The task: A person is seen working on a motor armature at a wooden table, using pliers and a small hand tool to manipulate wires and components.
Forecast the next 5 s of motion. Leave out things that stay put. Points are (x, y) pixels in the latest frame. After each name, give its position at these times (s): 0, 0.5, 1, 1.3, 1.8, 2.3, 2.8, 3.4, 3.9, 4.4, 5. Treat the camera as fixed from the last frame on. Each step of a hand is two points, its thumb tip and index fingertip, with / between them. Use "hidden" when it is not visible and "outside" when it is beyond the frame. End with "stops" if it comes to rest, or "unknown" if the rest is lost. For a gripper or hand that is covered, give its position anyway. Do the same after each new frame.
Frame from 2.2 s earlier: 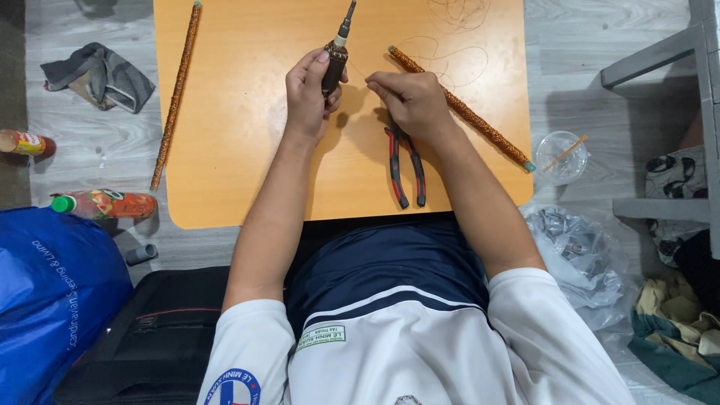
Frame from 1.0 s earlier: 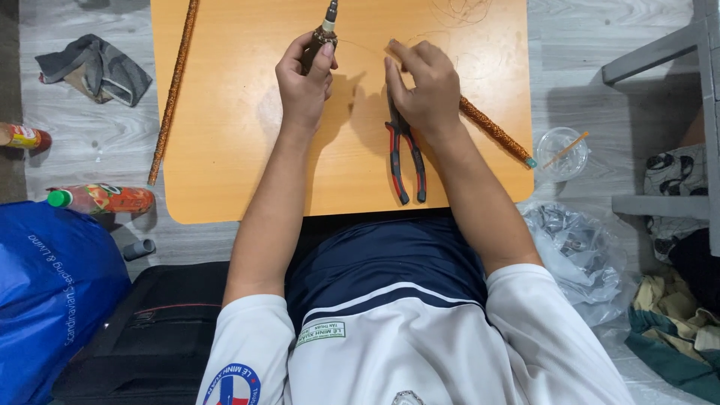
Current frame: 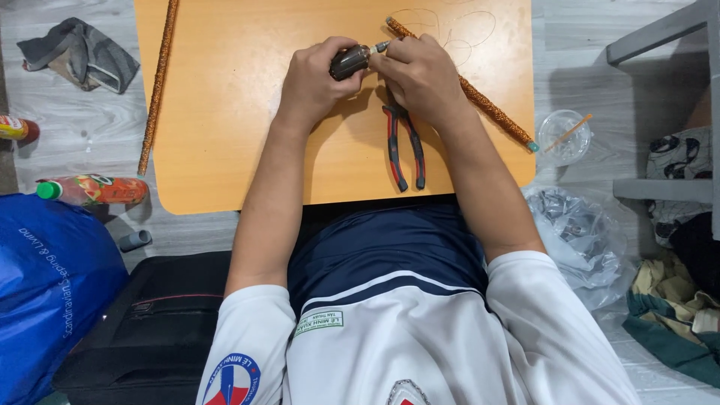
motor armature: (350, 62) (360, 81) (365, 86) (366, 90) (364, 87) (341, 50) (340, 52) (349, 71) (353, 76) stops
left hand: (361, 72)/(355, 48) (371, 90)/(372, 69) (371, 94)/(372, 77) (375, 101)/(376, 80) (376, 101)/(375, 73) (346, 39)/(343, 40) (360, 57)/(349, 46) (366, 82)/(363, 64) (365, 86)/(354, 69) (367, 85)/(364, 69) (374, 88)/(362, 72)
right hand: (388, 60)/(375, 63) (383, 59)/(376, 65) (381, 56)/(381, 57) (381, 59)/(381, 61) (377, 66)/(376, 66) (369, 66)/(363, 67) (373, 64)/(368, 62) stops

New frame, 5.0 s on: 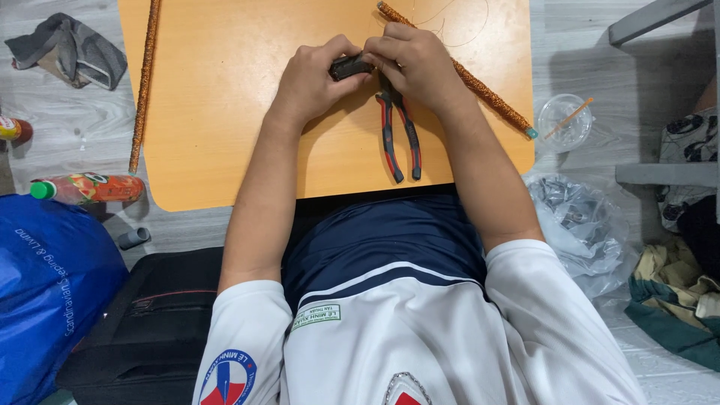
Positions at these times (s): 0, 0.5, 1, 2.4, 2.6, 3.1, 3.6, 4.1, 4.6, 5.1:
motor armature: (351, 66) (355, 73) (357, 79) (366, 79) (360, 71) (356, 62) (346, 52) (333, 38) (332, 36) (329, 34)
thin copper wire strand: hidden hidden (373, 60) (379, 56) hidden hidden hidden (354, 41) (360, 46) (360, 43)
left hand: (368, 77)/(355, 60) (365, 84)/(353, 71) (366, 90)/(358, 76) (381, 94)/(373, 74) (377, 83)/(367, 68) (373, 70)/(363, 50) (351, 41)/(347, 31) (332, 23)/(335, 23) (354, 36)/(339, 21) (348, 42)/(334, 19)
right hand: (369, 53)/(367, 53) (368, 50)/(371, 51) (371, 47)/(372, 49) (370, 47)/(377, 57) (368, 42)/(375, 59) (370, 46)/(364, 55) (365, 40)/(360, 45) (360, 42)/(376, 61) (361, 48)/(383, 67) (367, 55)/(366, 60)

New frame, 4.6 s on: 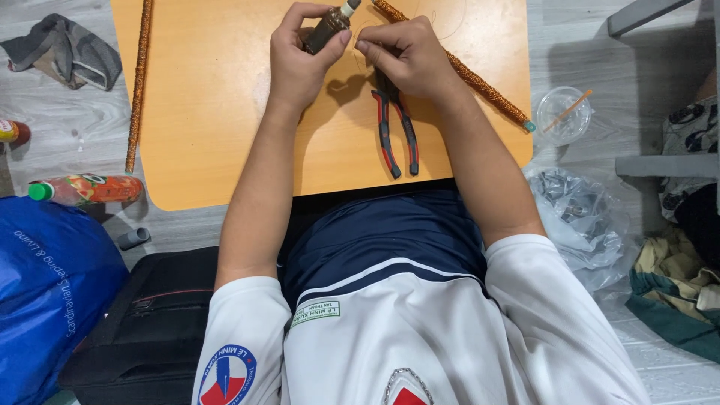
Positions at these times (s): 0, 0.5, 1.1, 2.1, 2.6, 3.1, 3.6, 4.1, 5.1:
motor armature: (326, 30) (323, 29) (341, 49) (351, 65) (346, 57) (349, 60) (358, 78) (353, 67) (323, 31)
thin copper wire strand: (354, 40) (355, 38) (360, 43) hidden hidden hidden (371, 63) hidden hidden
left hand: (348, 31)/(333, 16) (343, 36)/(328, 13) (355, 57)/(346, 33) (364, 65)/(364, 53) (363, 63)/(358, 47) (370, 71)/(365, 51) (369, 89)/(366, 68) (372, 78)/(363, 51) (316, 12)/(327, 19)
right hand: (356, 42)/(378, 61) (362, 49)/(361, 55) (366, 44)/(362, 43) (363, 40)/(364, 48) (362, 42)/(367, 50) (365, 41)/(368, 48) (370, 43)/(375, 46) (366, 36)/(356, 38) (363, 39)/(342, 20)

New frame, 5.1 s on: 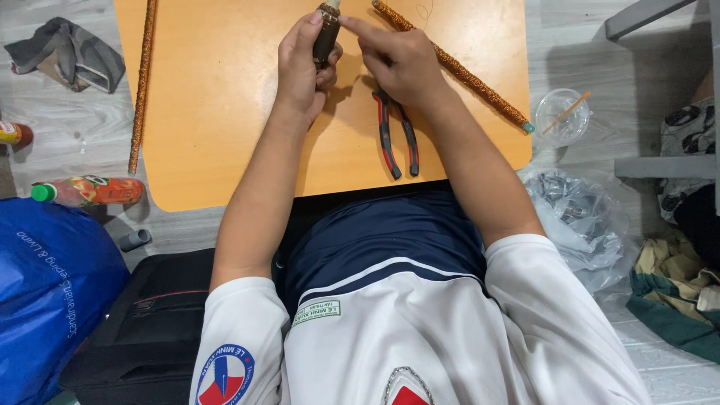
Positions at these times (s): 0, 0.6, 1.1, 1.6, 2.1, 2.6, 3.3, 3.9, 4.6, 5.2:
motor armature: (325, 35) (327, 35) (325, 35) (321, 33) (319, 30) (343, 48) (361, 68) (361, 67) (365, 73) (366, 79)
thin copper wire strand: hidden hidden hidden (352, 23) (354, 35) (365, 47) hidden hidden (375, 50) (380, 55)
left hand: (318, 16)/(329, 24) (322, 17)/(327, 26) (320, 18)/(325, 25) (311, 12)/(322, 22) (339, 24)/(332, 15) (362, 56)/(350, 33) (371, 74)/(364, 61) (378, 77)/(366, 57) (373, 82)/(372, 60) (379, 90)/(375, 69)
right hand: (364, 43)/(344, 25) (361, 41)/(345, 30) (357, 37)/(357, 23) (366, 27)/(376, 46) (369, 45)/(367, 51) (380, 49)/(368, 47) (375, 41)/(377, 50) (374, 44)/(375, 52) (380, 38)/(381, 45) (378, 46)/(375, 53)

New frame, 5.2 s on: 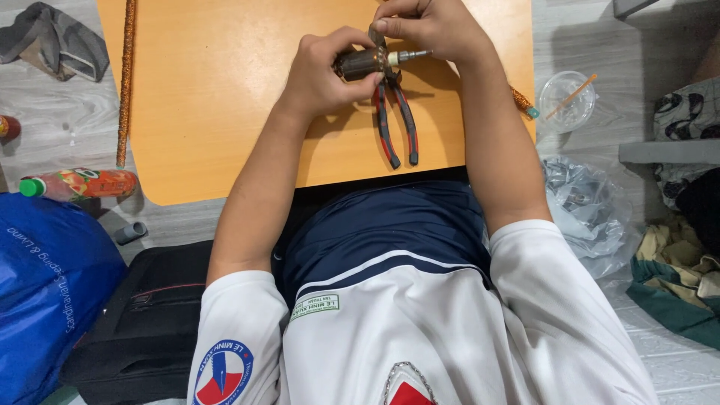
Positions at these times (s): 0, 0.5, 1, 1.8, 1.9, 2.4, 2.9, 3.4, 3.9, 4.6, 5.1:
motor armature: (362, 63) (321, 20) (318, 19) (323, 18) (323, 18) (325, 16) (309, 27) (222, 13) (289, 45) (212, 23) (265, 47)
thin copper wire strand: (377, 37) hidden hidden hidden hidden hidden hidden hidden hidden hidden (297, 59)
left hand: (377, 75)/(371, 52) outside/(324, 10) outside/(318, 28) outside/(323, 2) outside/(323, 2) outside (325, 52)/(301, 22) outside (294, 19)/(309, 8) outside (246, 28)/outside
right hand: (375, 27)/(371, 35) (359, 13)/(352, 22) (361, 9)/(354, 15) (370, 18)/(340, 2) (370, 19)/(340, 2) (371, 10)/(343, 4) outside/(435, 6) outside/(430, 10) outside (389, 71)/(401, 80) (375, 95)/(370, 70)

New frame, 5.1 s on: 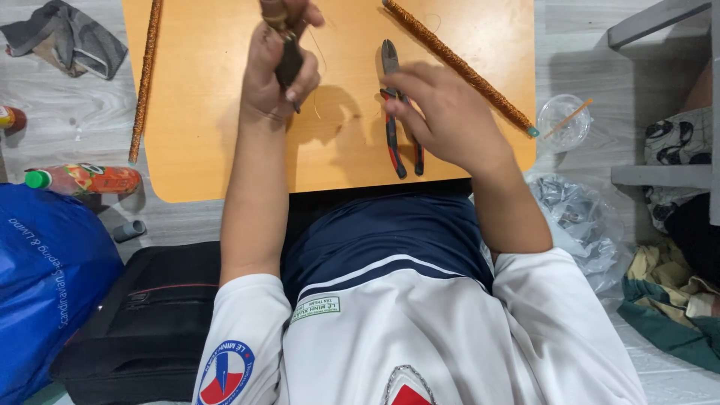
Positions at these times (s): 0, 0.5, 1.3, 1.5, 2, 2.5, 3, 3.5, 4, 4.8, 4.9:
motor armature: (287, 54) (311, 59) (313, 52) (306, 48) (279, 33) (300, 7) (319, 12) outside outside stops
thin copper wire strand: (316, 68) (351, 63) (354, 18) (355, 7) (348, 93) (347, 79) (358, 52) (362, 52) (351, 31) (350, 32) outside
left hand: (271, 35)/(308, 6) (312, 44)/(344, 19) (325, 29)/(338, 23) (315, 17)/(323, 10) (293, 3)/outside (316, 26)/outside (335, 30)/outside (343, 33)/outside (348, 38)/outside (316, 10)/outside (318, 10)/outside
right hand: (387, 105)/(384, 81) (374, 1)/(370, 1) unknown

